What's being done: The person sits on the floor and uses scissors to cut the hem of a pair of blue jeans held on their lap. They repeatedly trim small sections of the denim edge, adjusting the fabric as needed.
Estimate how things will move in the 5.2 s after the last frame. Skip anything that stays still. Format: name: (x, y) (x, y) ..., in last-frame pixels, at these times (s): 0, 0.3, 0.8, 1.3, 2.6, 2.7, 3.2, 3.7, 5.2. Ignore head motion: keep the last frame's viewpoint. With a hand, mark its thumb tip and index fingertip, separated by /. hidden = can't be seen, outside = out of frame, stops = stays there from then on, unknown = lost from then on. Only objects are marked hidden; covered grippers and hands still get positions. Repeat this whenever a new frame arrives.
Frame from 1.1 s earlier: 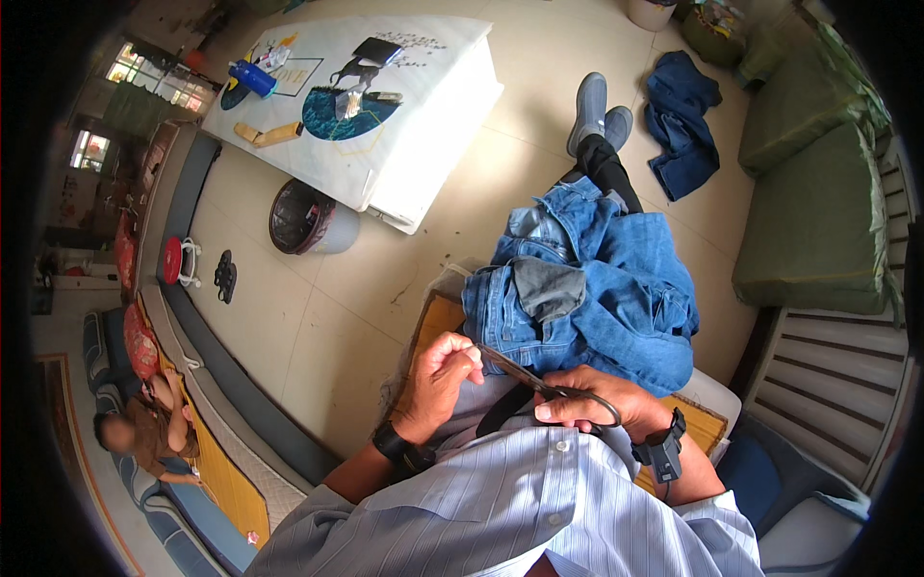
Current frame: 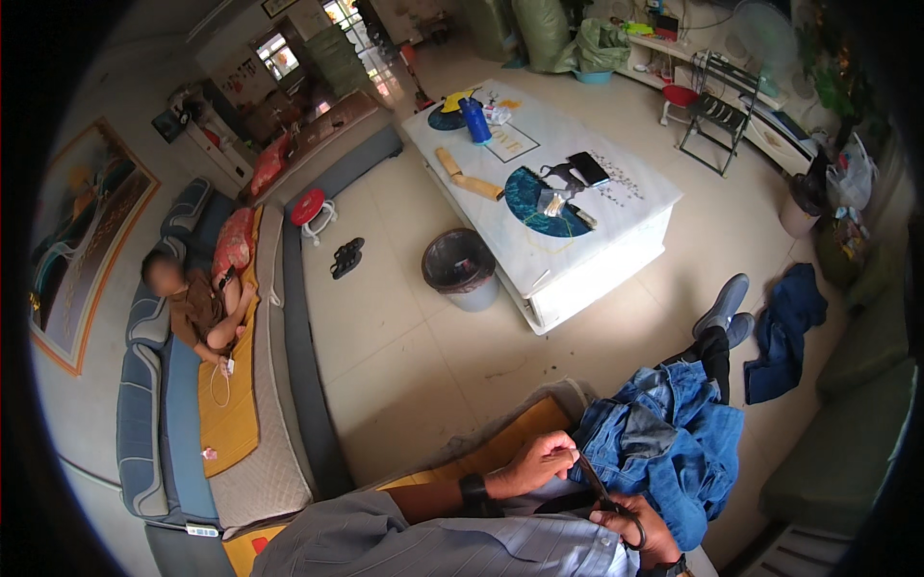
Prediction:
black-handled scissors: (606, 502) (606, 504) (603, 504) (602, 504) (621, 503) (624, 499) (623, 493) (631, 498) (690, 442)
blue jeans with gray pocket lining: (660, 444) (660, 444) (660, 444) (660, 444) (660, 444) (660, 444) (665, 441) (677, 437) (686, 447)
left hand: (575, 455)/(573, 459) (574, 456)/(573, 460) (571, 458)/(569, 460) (565, 454)/(565, 458) (530, 435)/(532, 427) (544, 436)/(545, 423) (590, 452)/(591, 444) (601, 442)/(600, 434) (633, 445)/(644, 436)
right hand: (592, 516)/(590, 516) (593, 516)/(590, 516) (591, 520)/(587, 516) (590, 526)/(586, 519) (606, 520)/(604, 516) (610, 517)/(608, 511) (611, 511)/(607, 504) (610, 519)/(611, 508) (669, 460)/(678, 438)

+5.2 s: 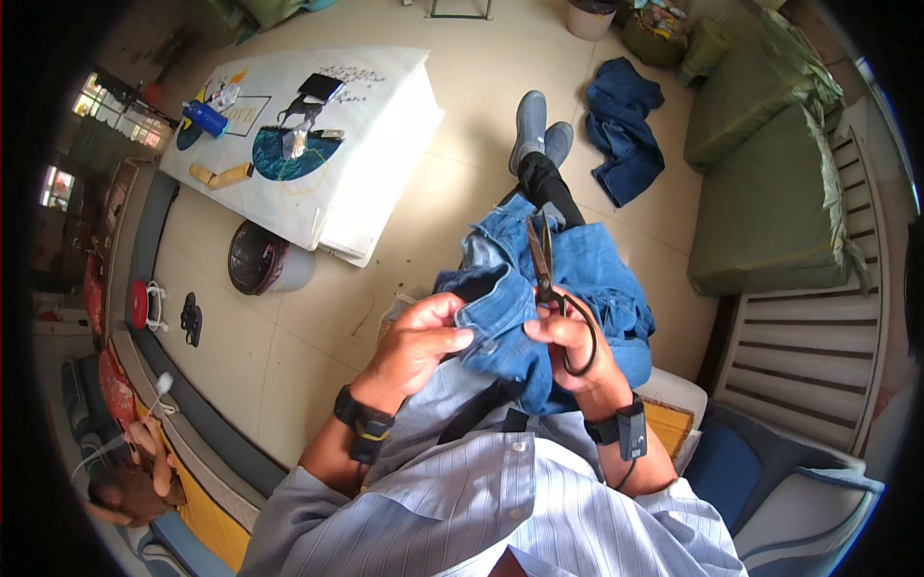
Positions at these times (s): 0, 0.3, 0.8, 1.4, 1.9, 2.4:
black-handled scissors: (546, 293) (538, 301) (542, 309) (531, 309) (537, 295) (588, 307)
left hand: (474, 336)/(484, 318) (464, 326)/(468, 306) (477, 357)/(473, 352) (492, 346)/(489, 355) (478, 345)/(473, 344) (485, 334)/(482, 323)
right hand: (532, 327)/(530, 294) (521, 326)/(520, 301) (522, 337)/(525, 311) (511, 333)/(513, 308) (509, 321)/(515, 298) (556, 320)/(568, 299)

